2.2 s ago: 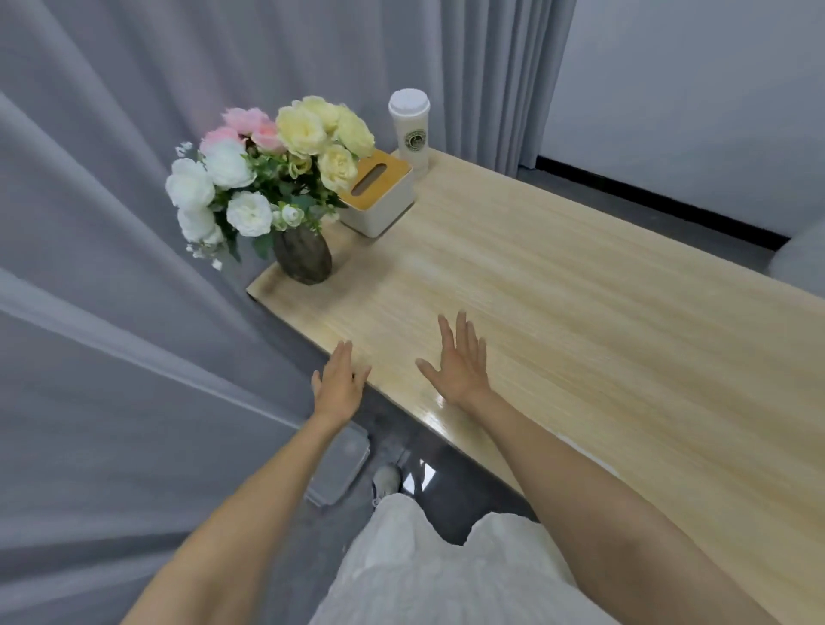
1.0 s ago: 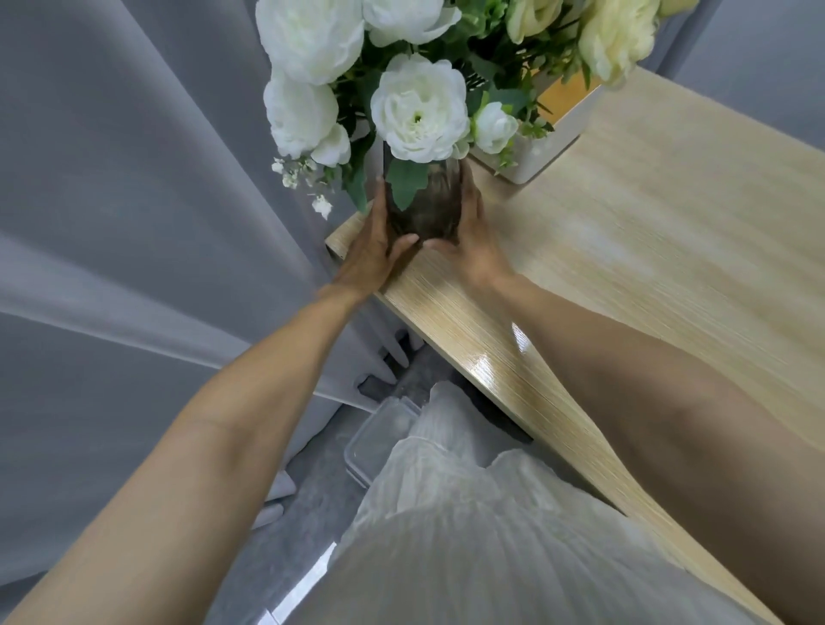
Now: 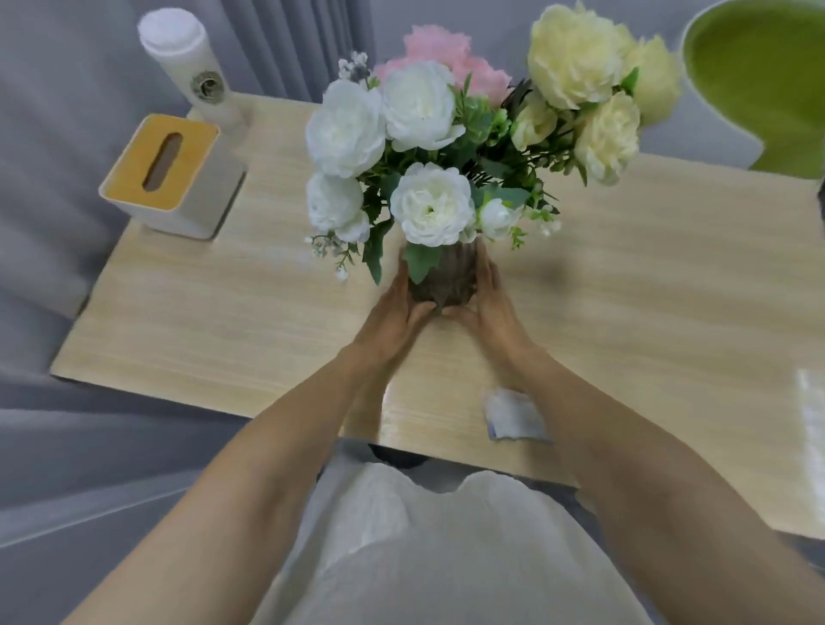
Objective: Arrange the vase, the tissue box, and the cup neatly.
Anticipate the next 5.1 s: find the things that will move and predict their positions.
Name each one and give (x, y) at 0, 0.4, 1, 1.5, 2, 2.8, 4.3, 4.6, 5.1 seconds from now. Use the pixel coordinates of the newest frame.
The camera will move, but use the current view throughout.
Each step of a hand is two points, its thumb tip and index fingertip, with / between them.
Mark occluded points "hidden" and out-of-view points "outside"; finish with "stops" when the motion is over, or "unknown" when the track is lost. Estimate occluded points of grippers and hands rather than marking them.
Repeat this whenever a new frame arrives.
dark glass vase with flowers: (442, 265) (575, 272) (589, 283) (600, 292) (590, 289) stops
white tissue box with yellow wooden lid: (171, 174) (171, 174) (171, 174) (171, 174) (171, 174) (159, 169) (480, 223) stops
left hand: (443, 295)/(419, 260) (561, 305)/(536, 257) unknown
right hand: (437, 308)/(481, 238) (558, 311)/(617, 256) unknown

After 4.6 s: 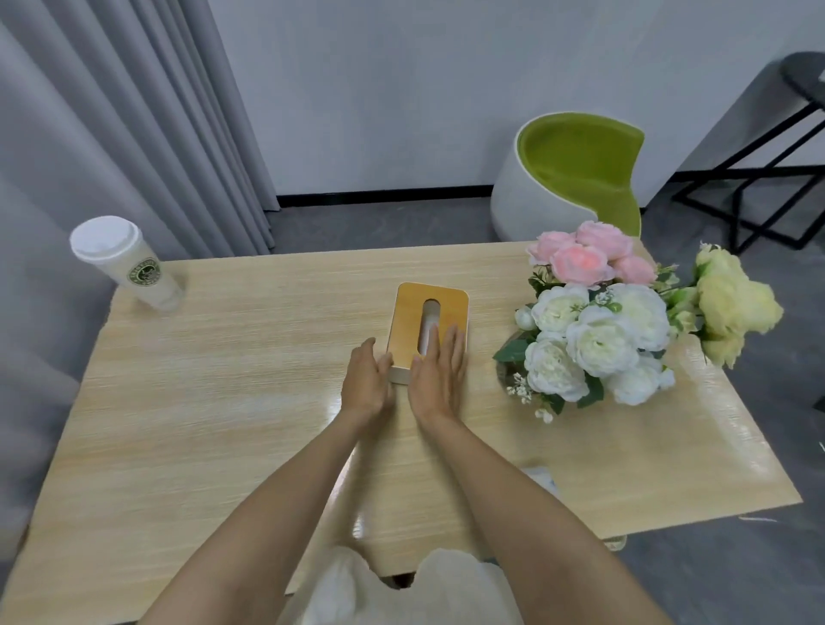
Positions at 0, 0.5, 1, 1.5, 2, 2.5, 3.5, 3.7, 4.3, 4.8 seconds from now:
tall white lidded cup with green logo: (133, 264) (133, 264) (128, 260) (299, 253) (341, 269) stops
small white and blue cloth: (543, 481) hidden hidden hidden hidden hidden (543, 500) (535, 497) (458, 539) outside
left hand: (384, 352)/(370, 340) (144, 323)/(96, 287) (120, 278)/(77, 228) (270, 266)/(272, 220) (307, 284)/(323, 240) (301, 301)/(321, 238) (523, 524)/(518, 484) (528, 524)/(522, 485) (446, 541)/(449, 515) outside
right hand: (420, 354)/(439, 323) (206, 313)/(208, 264) (118, 258)/(114, 215) (304, 269)/(301, 224) (352, 284)/(346, 237) (347, 293)/(342, 237) (551, 513)/(550, 477) (540, 501)/(552, 474) (439, 496)/(445, 491) (293, 551)/(284, 521)

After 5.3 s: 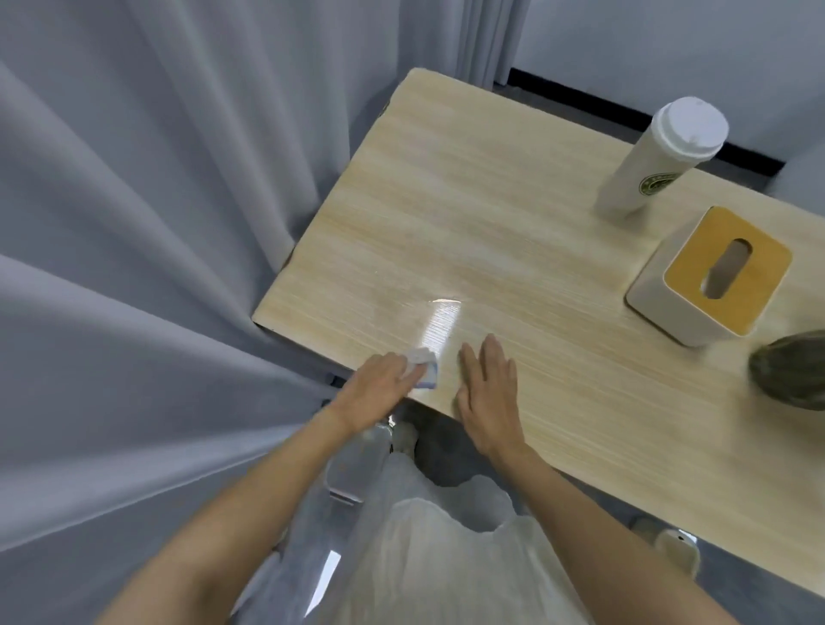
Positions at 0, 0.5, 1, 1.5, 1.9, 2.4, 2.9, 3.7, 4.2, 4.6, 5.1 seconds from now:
small white and blue cloth: (419, 369) (346, 315) (299, 252) (332, 243) (426, 288) (402, 257) (368, 308) (395, 347) (426, 317) (467, 276) (487, 260)
left hand: (414, 372)/(411, 368) (353, 310)/(337, 314) (305, 259)/(296, 254) (352, 250)/(340, 260) (425, 304)/(418, 295) (421, 263)/(399, 276) (340, 329)/(364, 293) (367, 377)/(391, 343) (402, 337)/(420, 320) (455, 294)/(471, 268) (485, 271)/(492, 256)
right hand: (468, 384)/(469, 344) (441, 354)/(464, 325) (449, 347)/(467, 321) (484, 345)/(505, 321) (494, 348)/(509, 323) (505, 359)/(518, 319) (494, 348)/(510, 320) (459, 337)/(477, 312) (470, 301)/(485, 275) (499, 286)/(514, 264) (500, 284)/(514, 264)

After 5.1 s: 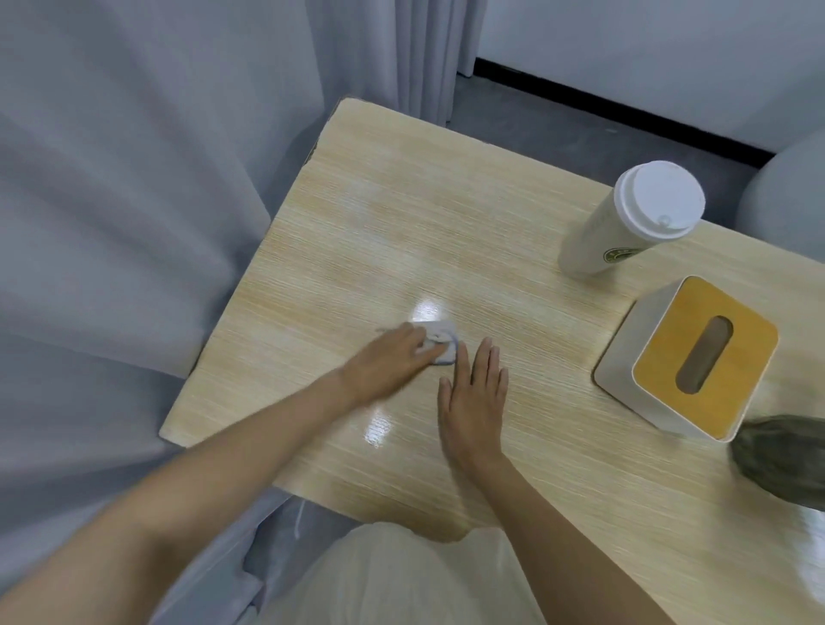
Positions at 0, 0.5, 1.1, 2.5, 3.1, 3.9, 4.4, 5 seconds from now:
small white and blue cloth: (434, 343) (409, 312) (355, 299) (372, 287) (384, 223) (387, 257) (458, 157) (439, 188)
left hand: (432, 357)/(440, 336) (400, 321)/(407, 311) (256, 323)/(241, 301) (316, 274)/(303, 246) (322, 240)/(309, 217) (365, 241)/(361, 221) (393, 192)/(382, 159) (383, 217)/(374, 186)
right hand: (449, 375)/(467, 342) (461, 368)/(478, 339) (377, 309)/(366, 287) (375, 313)/(344, 284) (381, 242)/(378, 239) (374, 253)/(377, 249) (467, 168)/(467, 155) (440, 204)/(426, 174)

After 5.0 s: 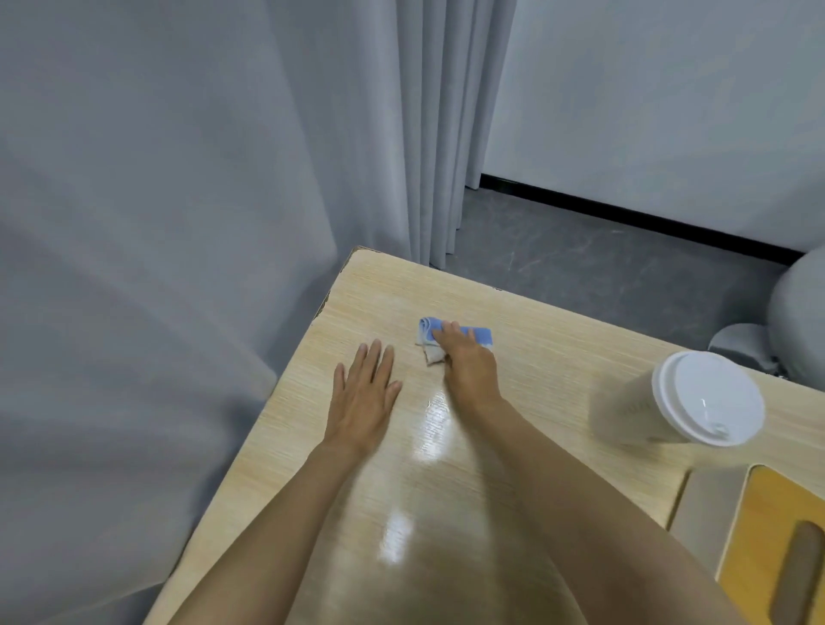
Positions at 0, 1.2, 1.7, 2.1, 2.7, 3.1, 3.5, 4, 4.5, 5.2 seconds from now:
small white and blue cloth: (452, 339) (422, 327) (387, 259) (370, 298) (335, 433) (316, 523) (287, 591) (279, 457) (403, 434) (372, 337)
left hand: (394, 378)/(385, 342) (392, 318)/(405, 310) (364, 263)/(369, 271) (338, 333)/(352, 320) (312, 451)/(321, 438) (279, 566)/(291, 539) outside/(272, 622) (258, 465)/(259, 469) (425, 453)/(396, 457) (367, 336)/(364, 328)
right hand: (454, 356)/(439, 324) (443, 339)/(427, 328) (403, 269)/(392, 263) (379, 313)/(375, 303) (348, 531)/(342, 481) (343, 610)/(325, 572) (327, 596)/(317, 604) (395, 510)/(400, 465) (453, 466)/(464, 418) (465, 422)/(486, 385)

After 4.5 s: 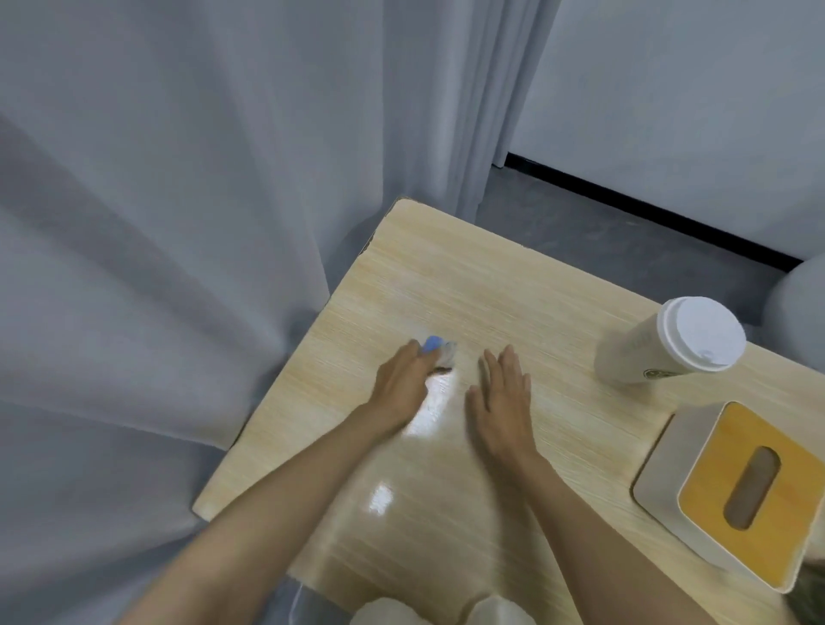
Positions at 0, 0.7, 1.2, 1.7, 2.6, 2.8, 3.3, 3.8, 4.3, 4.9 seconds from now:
small white and blue cloth: (437, 353) (415, 272) (429, 254) (507, 242) (480, 245) (515, 298) (493, 309) (382, 309) (364, 326) (439, 378)
left hand: (456, 368)/(429, 372) (412, 270)/(408, 264) (437, 252)/(436, 252) (514, 251)/(494, 256) (495, 257)/(485, 254) (519, 310)/(500, 308) (500, 326)/(485, 328) (376, 323)/(376, 311) (368, 337)/(364, 338) (440, 405)/(444, 381)
right hand: (476, 384)/(489, 348) (488, 354)/(508, 326) (510, 347)/(525, 338) (508, 350)/(523, 338) (512, 350)/(528, 334) (529, 369)/(547, 356) (522, 425)/(546, 405) (521, 427)/(548, 402) (525, 449)/(554, 420) (507, 527)/(540, 498)

